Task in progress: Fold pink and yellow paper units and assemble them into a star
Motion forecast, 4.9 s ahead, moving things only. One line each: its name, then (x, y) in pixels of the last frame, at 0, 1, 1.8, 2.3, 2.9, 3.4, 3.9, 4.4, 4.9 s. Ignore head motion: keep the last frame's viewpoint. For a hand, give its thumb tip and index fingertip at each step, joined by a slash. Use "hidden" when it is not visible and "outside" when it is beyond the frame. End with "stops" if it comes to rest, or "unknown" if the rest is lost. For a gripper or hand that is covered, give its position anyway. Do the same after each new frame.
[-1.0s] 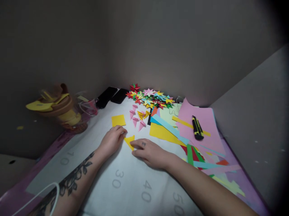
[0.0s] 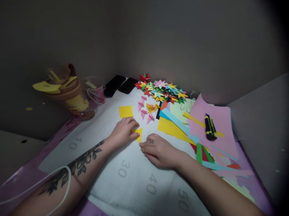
left hand: (138, 134)/(139, 127) (138, 134)/(139, 127) (138, 133)/(139, 126) (136, 132)/(135, 133) (141, 133)/(140, 127) (137, 131)/(140, 132) stops
right hand: (146, 152)/(142, 154) (143, 154)/(138, 149) (145, 141)/(142, 129) (150, 135)/(146, 131) (146, 135)/(148, 139) (150, 132)/(147, 132) (149, 135)/(148, 137) (148, 134)/(149, 134) (148, 133)/(147, 133)

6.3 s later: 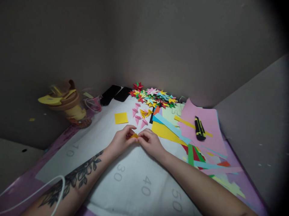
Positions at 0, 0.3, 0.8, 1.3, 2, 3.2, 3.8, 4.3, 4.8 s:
yellow folded paper unit: (135, 136) (139, 131) (142, 134) (141, 138) (142, 137) (143, 130) (144, 131) stops
left hand: (136, 138)/(135, 129) (138, 139)/(137, 129) (136, 134)/(137, 130) (139, 140)/(139, 133) (139, 142)/(137, 141) (136, 137)/(137, 137) (137, 137)/(140, 136) (137, 136)/(135, 136) (138, 137)/(137, 134)
right hand: (140, 138)/(139, 140) (139, 134)/(141, 136) (141, 136)/(141, 136) (143, 138)/(139, 139) (142, 139)/(142, 138) (142, 134)/(146, 132) (141, 135)/(144, 134) (140, 135)/(143, 133) (143, 134)/(146, 131)

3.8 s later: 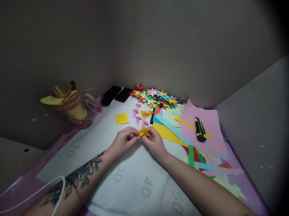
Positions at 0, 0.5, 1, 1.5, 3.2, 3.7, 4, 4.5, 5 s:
yellow folded paper unit: (144, 132) (145, 133) (146, 132) (143, 134) (143, 134) (146, 128) (144, 131) (140, 133) (139, 135)
right hand: (142, 135)/(144, 134) (141, 136)/(144, 134) (143, 134)/(147, 132) (140, 137)/(142, 133) (141, 136)/(143, 130) (144, 131)/(148, 126) (141, 134)/(143, 128) (142, 132)/(144, 132) (146, 135)/(140, 135)

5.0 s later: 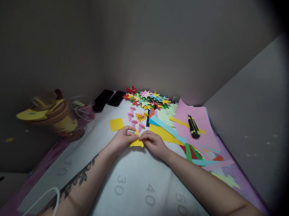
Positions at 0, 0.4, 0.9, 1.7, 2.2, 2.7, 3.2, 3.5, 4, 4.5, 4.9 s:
yellow folded paper unit: (137, 141) (143, 134) (144, 133) (143, 132) (142, 137) (138, 130) (142, 135) (143, 135) (145, 135) (143, 132) (142, 136)
left hand: (140, 137)/(135, 131) (140, 133)/(139, 131) (141, 138)/(142, 138) (142, 136)/(139, 132) (142, 138)/(141, 140) (138, 131)/(136, 134) (137, 131)/(137, 136) (139, 132)/(138, 137) (142, 135)/(140, 139) (140, 134)/(140, 141) (141, 135)/(142, 136)
right hand: (144, 140)/(139, 141) (149, 135)/(145, 137) (148, 135)/(146, 136) (145, 133)/(150, 131) (145, 134)/(149, 131) (146, 132)/(150, 129) (142, 138)/(143, 129) (146, 135)/(144, 128) (151, 128)/(148, 133) (146, 130)/(144, 131) (144, 134)/(143, 134)

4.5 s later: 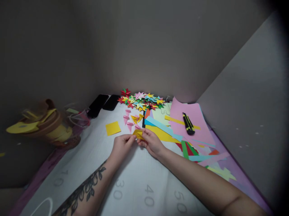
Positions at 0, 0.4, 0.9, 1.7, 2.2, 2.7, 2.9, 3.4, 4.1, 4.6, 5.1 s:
yellow folded paper unit: (138, 134) (137, 138) (138, 140) (139, 143) (140, 144) (140, 143) (139, 140) (139, 142) (137, 138) (136, 137) (130, 133)
left hand: (136, 136)/(136, 143) (136, 138)/(138, 138) (137, 138)/(138, 138) (138, 140)/(139, 143) (139, 142)/(140, 143) (138, 139)/(138, 142) (137, 138)/(137, 141) (137, 138)/(137, 142) (137, 139)/(132, 130) (137, 137)/(133, 131) (132, 132)/(127, 130)
right hand: (141, 132)/(140, 133) (139, 136)/(139, 136) (141, 138)/(139, 139) (141, 140)/(139, 143) (141, 141)/(141, 143) (141, 139)/(142, 139) (142, 138)/(142, 138) (141, 139)/(142, 139) (141, 136)/(144, 134) stops

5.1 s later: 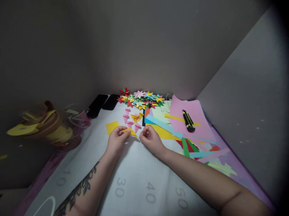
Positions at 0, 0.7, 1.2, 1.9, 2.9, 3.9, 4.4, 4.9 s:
yellow folded paper unit: (130, 132) (133, 134) (136, 134) (137, 134) (135, 135) (136, 137) (135, 136) (132, 134)
left hand: (131, 130)/(127, 129) (135, 132)/(131, 130) (134, 132)/(132, 132) (138, 137)/(137, 129) (136, 135)/(137, 136) (136, 139)/(137, 134) (133, 138)/(133, 132) (132, 135)/(129, 130)

